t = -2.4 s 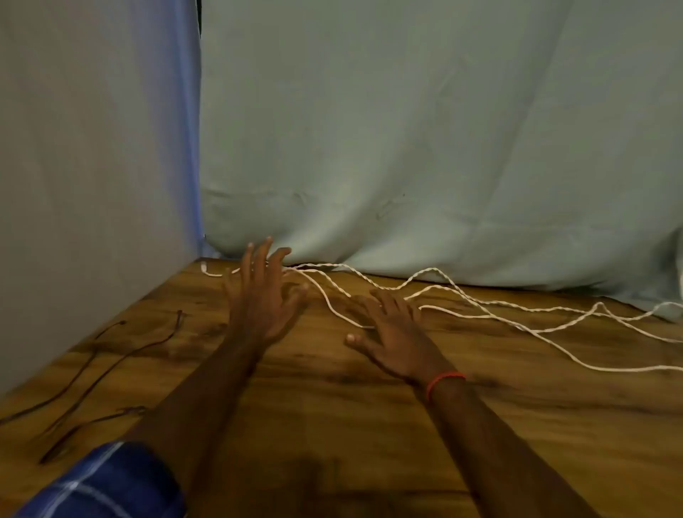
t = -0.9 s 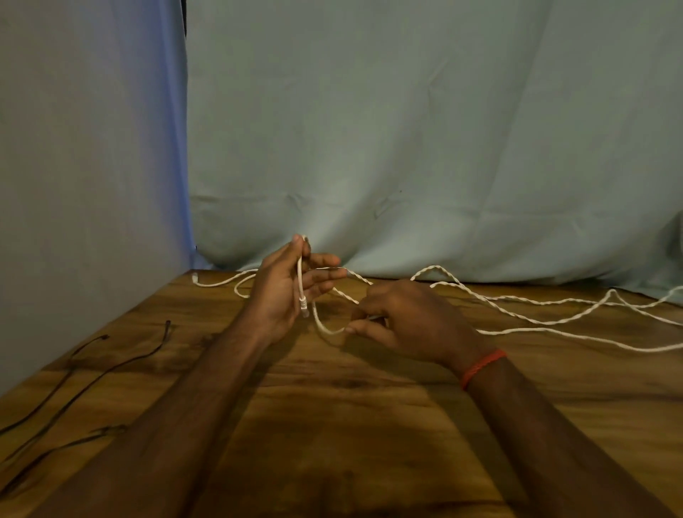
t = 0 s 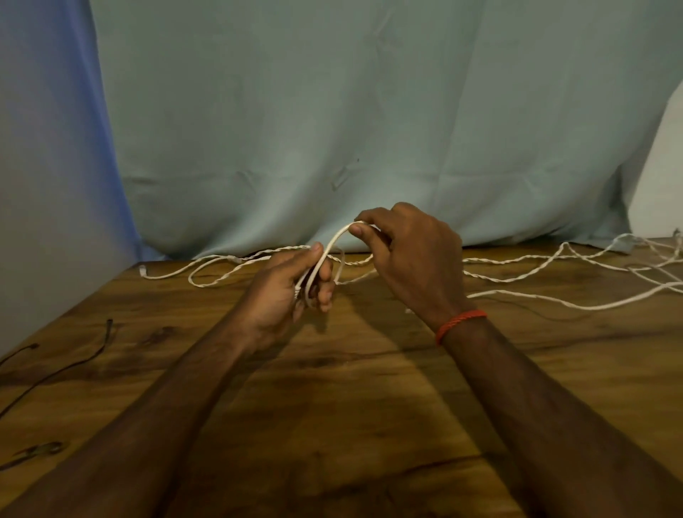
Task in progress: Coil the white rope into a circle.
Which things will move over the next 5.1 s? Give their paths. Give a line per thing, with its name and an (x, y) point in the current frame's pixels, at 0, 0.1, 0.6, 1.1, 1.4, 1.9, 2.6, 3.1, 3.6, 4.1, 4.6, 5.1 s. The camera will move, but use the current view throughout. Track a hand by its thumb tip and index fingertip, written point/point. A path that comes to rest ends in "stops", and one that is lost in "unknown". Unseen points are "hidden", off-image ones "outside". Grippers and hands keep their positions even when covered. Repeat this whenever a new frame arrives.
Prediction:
smooth white rope (cable): (347, 228) (350, 227) (313, 249) (285, 257) (310, 292) (316, 254) (305, 255) (285, 260) (326, 258) (326, 265) (337, 264) (315, 254)
left hand: (319, 244)/(330, 279) (322, 248)/(334, 283) (267, 212)/(281, 242) (233, 205)/(249, 219) (295, 216)/(315, 216) (337, 259)/(330, 267) (288, 217)/(302, 228) (248, 199)/(258, 214) (344, 261)/(344, 271) (351, 272)/(356, 268) (330, 231)/(333, 254) (290, 209)/(297, 234)
right hand: (353, 221)/(359, 220) (364, 218)/(370, 226) (353, 247)/(352, 209) (337, 287)/(342, 296) (328, 321)/(339, 319) (355, 284)/(345, 285) (405, 221)/(397, 203) (320, 303)/(331, 300) (322, 335)/(323, 327) (389, 271)/(377, 258) (385, 199)/(401, 203) (343, 218)/(370, 273)

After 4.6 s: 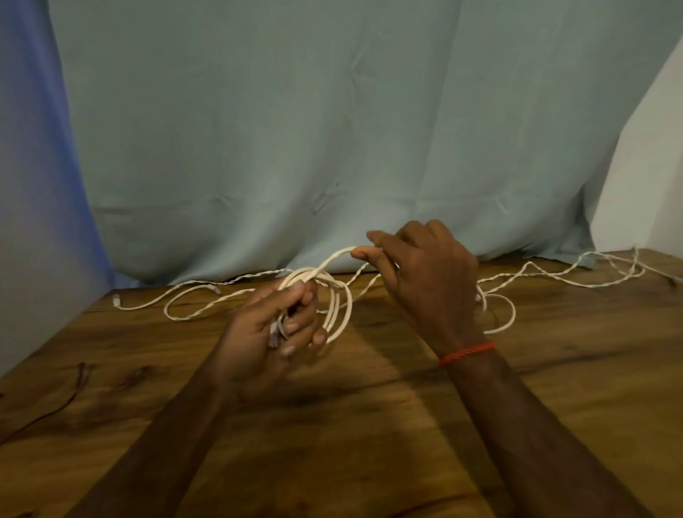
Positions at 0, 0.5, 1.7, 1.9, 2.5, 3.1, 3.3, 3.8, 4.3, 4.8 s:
smooth white rope (cable): (317, 297) (292, 289) (265, 275) (271, 275) (296, 294) (294, 292) (281, 289) (257, 275) (312, 292) (308, 292)
left hand: (308, 283)/(311, 302) (268, 256)/(275, 284) (304, 287)/(300, 275) (309, 293)/(295, 286) (286, 267)/(299, 307) (270, 263)/(278, 289) (250, 256)/(279, 276) (300, 298)/(278, 284) (307, 279)/(315, 315) (279, 264)/(284, 293)
right hand: (362, 243)/(378, 241) (321, 261)/(350, 310) (290, 343)/(309, 340) (297, 353)/(311, 349) (348, 253)/(346, 237) (330, 288)/(338, 293) (311, 318)/(315, 309) (322, 358)/(300, 346) (343, 252)/(350, 247) (334, 271)/(332, 256)

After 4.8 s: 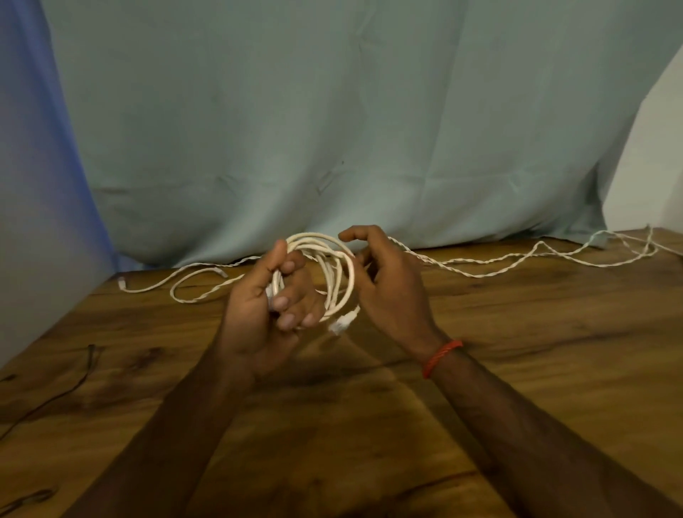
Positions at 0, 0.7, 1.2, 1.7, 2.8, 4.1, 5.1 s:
smooth white rope (cable): (317, 272) (274, 264) (288, 258) (304, 269) (315, 280) (313, 289) (293, 265)
left hand: (287, 243)/(294, 272) (226, 234)/(252, 253) (244, 233)/(272, 256) (270, 234)/(297, 263) (287, 234)/(297, 289) (307, 244)/(325, 288) (249, 231)/(257, 268)
right hand: (343, 251)/(341, 235) (307, 291)/(294, 262) (297, 297)/(308, 297) (317, 255)/(326, 234) (312, 262)/(308, 265) (340, 248)/(326, 278) (321, 276)/(317, 265)

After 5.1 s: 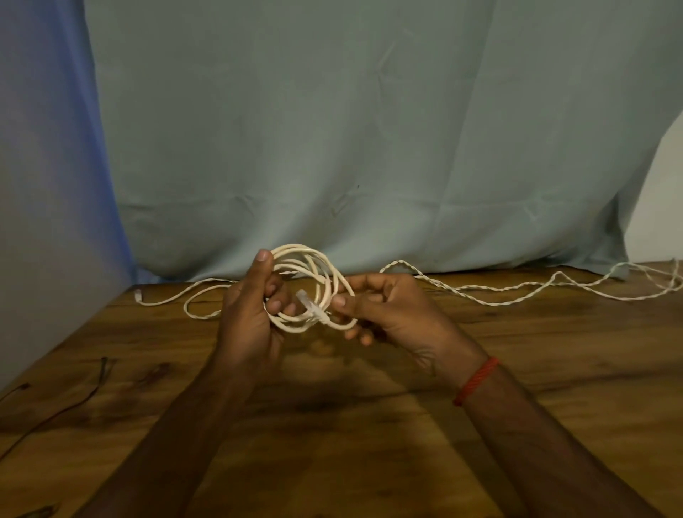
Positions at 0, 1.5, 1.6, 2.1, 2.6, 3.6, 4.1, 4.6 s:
smooth white rope (cable): (307, 288) (305, 288) (309, 287) (290, 286) (278, 284) (292, 284) (315, 293) (333, 288)
left hand: (266, 253)/(272, 291) (263, 258)/(291, 285) (267, 256)/(300, 288) (255, 259)/(287, 286) (236, 258)/(271, 266) (245, 260)/(291, 294) (271, 268)/(304, 294) (301, 274)/(321, 272)
right hand: (334, 301)/(330, 289) (333, 296)/(329, 266) (341, 299)/(340, 246) (321, 291)/(320, 279) (387, 285)/(376, 272) (316, 314)/(302, 308) (323, 287)/(316, 278) (321, 294)/(339, 266)

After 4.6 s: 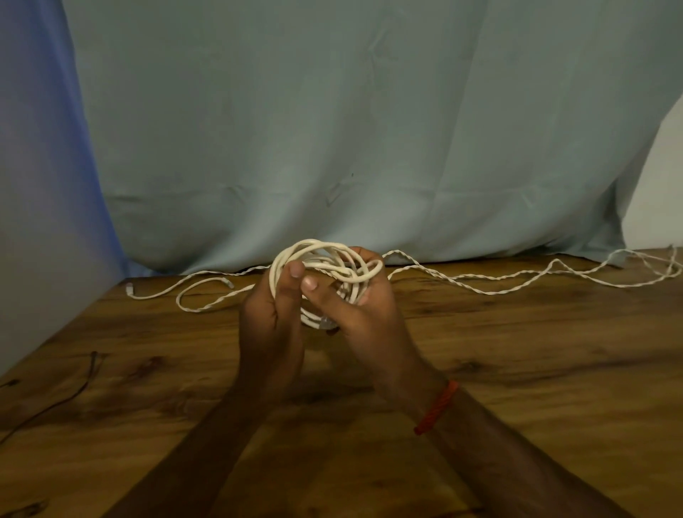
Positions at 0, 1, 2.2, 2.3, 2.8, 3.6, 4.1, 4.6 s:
smooth white rope (cable): (323, 278) (235, 277) (309, 290) (300, 290) (298, 278) (252, 277) (291, 278) (301, 271)
left hand: (289, 264)/(310, 261) (198, 260)/(219, 273) (267, 257)/(291, 299) (258, 257)/(274, 297) (261, 259)/(279, 294) (207, 250)/(221, 274) (244, 241)/(258, 277) (257, 247)/(300, 271)
right hand: (311, 284)/(330, 256) (281, 340)/(294, 371) (284, 347)/(312, 335) (283, 354)/(313, 340) (269, 336)/(289, 306) (301, 349)/(300, 340) (303, 321)/(288, 322) (304, 291)/(299, 293)

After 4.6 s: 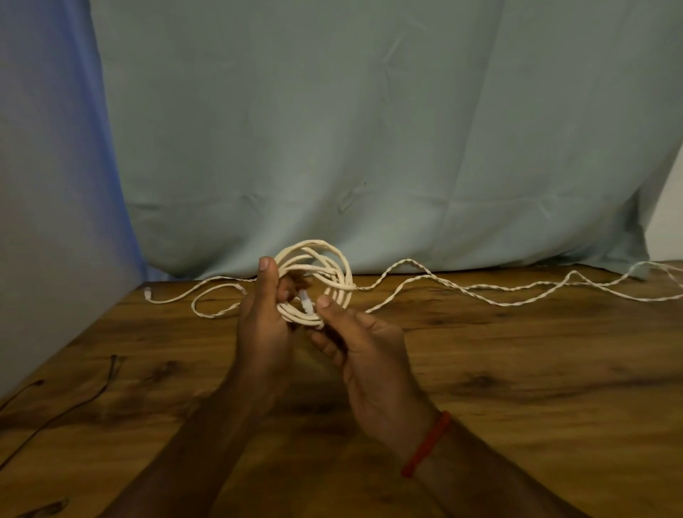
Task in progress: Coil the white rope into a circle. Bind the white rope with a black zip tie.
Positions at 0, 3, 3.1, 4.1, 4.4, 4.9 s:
smooth white rope (cable): (313, 283) hidden (309, 313) (324, 329) (323, 327) (334, 310)
black zip tie: (45, 509) hidden (296, 242) hidden hidden hidden

